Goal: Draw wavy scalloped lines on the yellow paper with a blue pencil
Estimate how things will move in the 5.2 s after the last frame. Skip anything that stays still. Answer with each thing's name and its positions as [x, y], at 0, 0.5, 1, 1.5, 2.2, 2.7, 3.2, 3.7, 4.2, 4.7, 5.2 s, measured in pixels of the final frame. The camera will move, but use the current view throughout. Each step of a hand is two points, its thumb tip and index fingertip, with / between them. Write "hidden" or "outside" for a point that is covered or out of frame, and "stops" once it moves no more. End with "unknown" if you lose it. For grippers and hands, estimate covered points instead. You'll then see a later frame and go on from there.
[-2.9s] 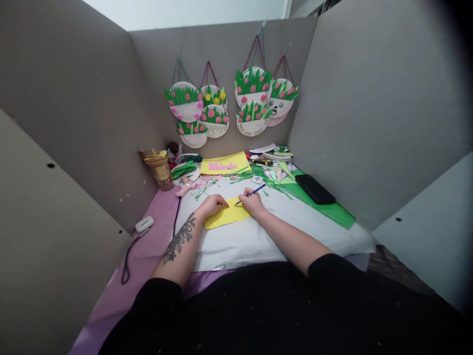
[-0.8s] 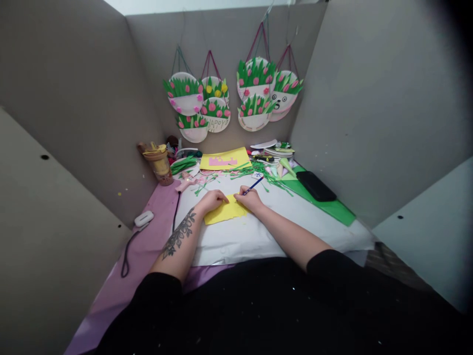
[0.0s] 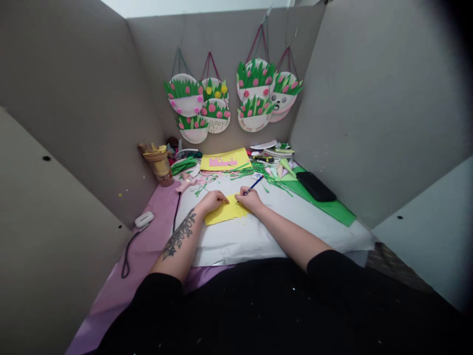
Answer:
blue pencil: [251, 189] [250, 189] [250, 189] [249, 190] [248, 190] [248, 190] [248, 190] [252, 188] [263, 180] [259, 182] [263, 177]
right hand: [238, 197]/[242, 198] [238, 198]/[243, 199] [238, 199]/[242, 200] [237, 200]/[242, 200] [236, 200]/[241, 201] [237, 200]/[241, 201] [236, 200]/[241, 200] [237, 193]/[243, 196] [260, 178]/[259, 174] [256, 179]/[256, 173] [258, 176]/[259, 169]

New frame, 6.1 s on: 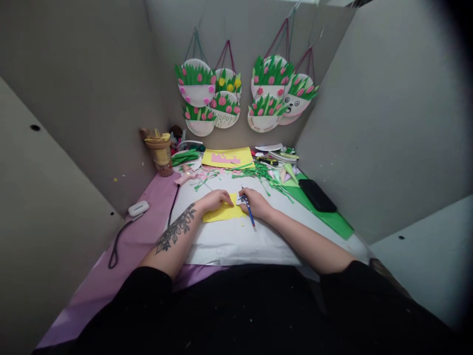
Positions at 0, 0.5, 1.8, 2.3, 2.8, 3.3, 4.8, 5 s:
blue pencil: [249, 209] [248, 210] [245, 214] [246, 212] [246, 211] [244, 208] [266, 186] [258, 192]
left hand: [219, 201]/[233, 206] [219, 202]/[233, 206] [218, 202]/[233, 207] [219, 201]/[232, 206] [220, 202]/[233, 206] [220, 201]/[233, 206] [221, 196]/[226, 192] [221, 199]/[230, 201]
right hand: [243, 205]/[240, 197] [243, 207]/[239, 199] [241, 209]/[237, 201] [242, 208]/[239, 200] [243, 206]/[240, 199] [242, 204]/[239, 197] [263, 177]/[246, 180] [243, 186]/[242, 192]

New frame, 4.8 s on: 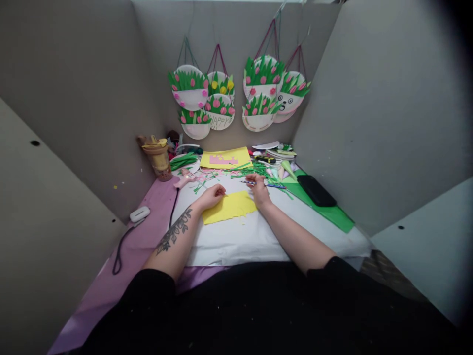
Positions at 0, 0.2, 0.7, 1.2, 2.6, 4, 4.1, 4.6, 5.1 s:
blue pencil: [263, 185] [256, 191] stops
left hand: [220, 198]/[225, 194] [221, 201]/[229, 202] stops
right hand: [260, 176]/[244, 181] [240, 187]/[241, 193] [239, 193]/[246, 196] stops

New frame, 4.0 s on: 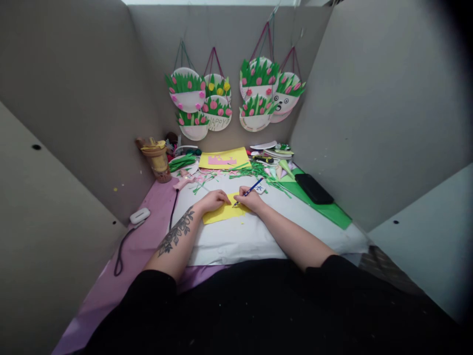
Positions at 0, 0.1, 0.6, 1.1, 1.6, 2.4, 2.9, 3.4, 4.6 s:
blue pencil: [249, 191] [249, 191] [249, 191] [251, 190] [259, 187] [262, 187] [254, 189] [251, 189] [248, 189]
left hand: [221, 202]/[231, 204] [221, 202]/[231, 204] [221, 202]/[231, 204] [221, 202]/[230, 204] [211, 190]/[218, 192] [221, 198]/[222, 194] [220, 201]/[220, 196] [217, 197]/[216, 198] [216, 199]/[226, 202]
right hand: [235, 197]/[242, 198] [235, 197]/[242, 198] [237, 197]/[243, 198] [238, 196]/[244, 196] [244, 185]/[250, 191] [260, 175]/[251, 181] [248, 179]/[239, 188] [243, 182]/[237, 189] [233, 191]/[241, 194]

